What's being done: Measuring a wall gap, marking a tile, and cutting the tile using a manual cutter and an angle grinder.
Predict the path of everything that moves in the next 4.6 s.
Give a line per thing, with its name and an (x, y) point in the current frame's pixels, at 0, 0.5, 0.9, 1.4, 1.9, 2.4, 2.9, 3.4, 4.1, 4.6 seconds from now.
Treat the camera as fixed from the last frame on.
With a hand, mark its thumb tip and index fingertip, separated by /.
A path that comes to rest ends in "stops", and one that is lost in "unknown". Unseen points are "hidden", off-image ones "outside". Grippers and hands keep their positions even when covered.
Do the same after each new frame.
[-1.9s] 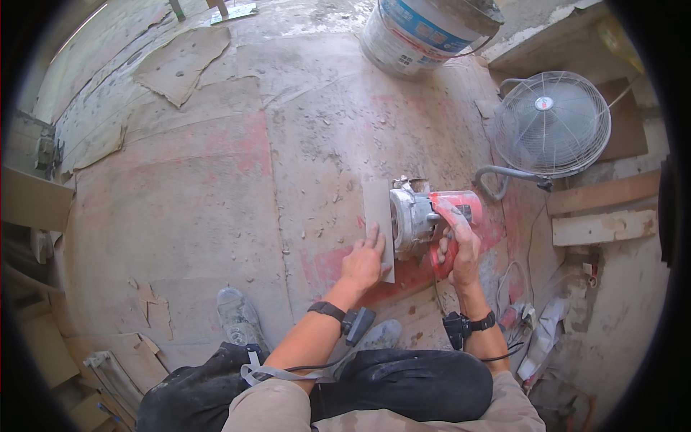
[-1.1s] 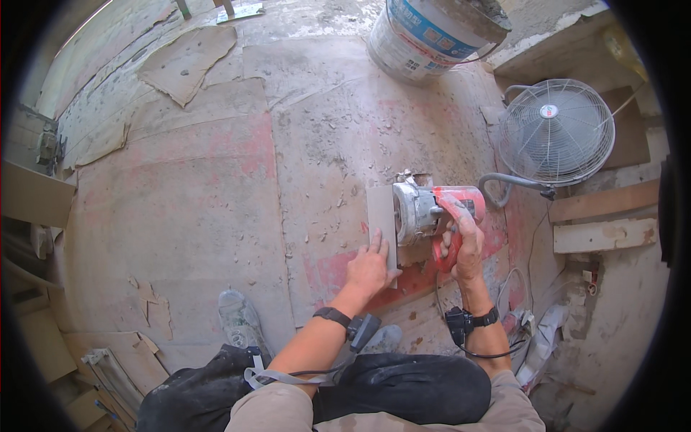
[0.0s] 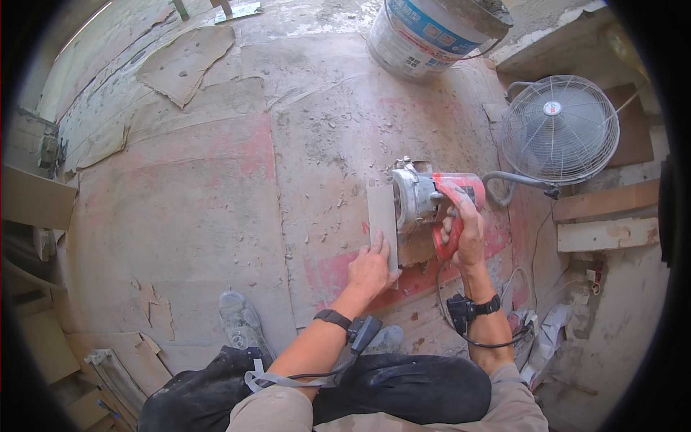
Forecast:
narrow beige tile strip: (383, 234) (383, 235) (384, 235) (381, 227) (374, 225) (362, 225) (363, 228) (367, 229) (362, 230) (370, 230)
red handheld electric tile saw: (437, 200) (439, 203) (443, 235) (444, 250) (451, 252) (480, 248) (475, 243) (473, 244) (472, 252) (471, 256)
left hand: (397, 276)/(385, 241) (396, 276)/(385, 243) (386, 283)/(386, 242) (384, 272)/(383, 234) (372, 263)/(373, 230) (373, 240)/(356, 216) (371, 246)/(362, 227) (376, 244)/(368, 231) (363, 267)/(362, 235) (374, 271)/(366, 232)
right hand: (469, 201)/(451, 207) (467, 203)/(447, 203) (473, 241)/(452, 237) (473, 258)/(451, 249) (478, 262)/(459, 253) (508, 252)/(495, 254) (508, 249)/(494, 252) (507, 251)/(494, 254) (505, 263)/(493, 263) (502, 268)/(491, 265)

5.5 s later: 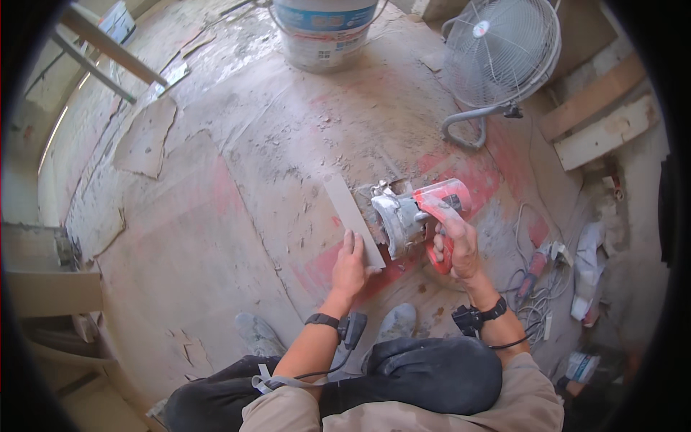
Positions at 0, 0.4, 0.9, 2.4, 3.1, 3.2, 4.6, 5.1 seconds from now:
red handheld electric tile saw: (421, 216) (402, 207) (400, 211) (409, 235) (409, 232) (409, 233) (409, 224) (415, 238)
right hand: (453, 218)/(431, 217) (428, 208)/(413, 211) (426, 212)/(410, 210) (437, 235)/(421, 226) (438, 235)/(420, 232) (437, 236)/(420, 235) (434, 229)/(418, 224) (440, 243)/(424, 240)

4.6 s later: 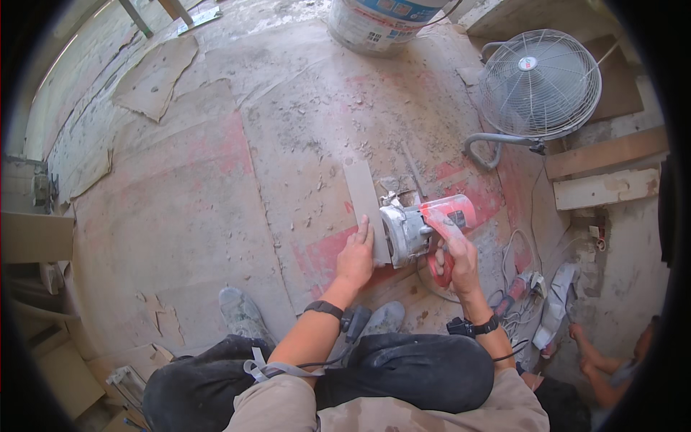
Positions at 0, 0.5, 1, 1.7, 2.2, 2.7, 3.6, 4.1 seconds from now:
narrow beige tile strip: (367, 213) (367, 213) (368, 214) (369, 214) (370, 215) (366, 212) (354, 203) (335, 220)
red handheld electric tile saw: (428, 227) (430, 242) (420, 198) (413, 172) (414, 166) (424, 217) (471, 224) (468, 233)
right hand: (453, 237)/(434, 228) (456, 252)/(436, 245) (446, 200)/(427, 203) (442, 166)/(425, 176) (443, 160)/(423, 163) (450, 223)/(429, 220) (505, 235)/(490, 236) (502, 244)/(497, 246)

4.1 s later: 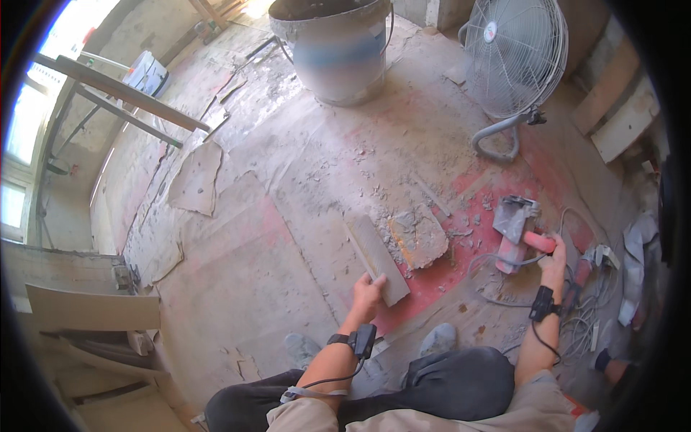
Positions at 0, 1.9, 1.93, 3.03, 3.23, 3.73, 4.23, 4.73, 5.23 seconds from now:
narrow beige tile strip: (377, 259) (61, 55) (72, 42) outside outside outside outside hidden hidden
left hand: (384, 276)/(384, 273) (60, 61)/(68, 47) (66, 53)/(76, 41) outside outside outside outside outside unknown
right hand: (555, 230)/(551, 233) (88, 23)/(92, 20) (100, 10)/(103, 7) outside outside outside outside outside outside

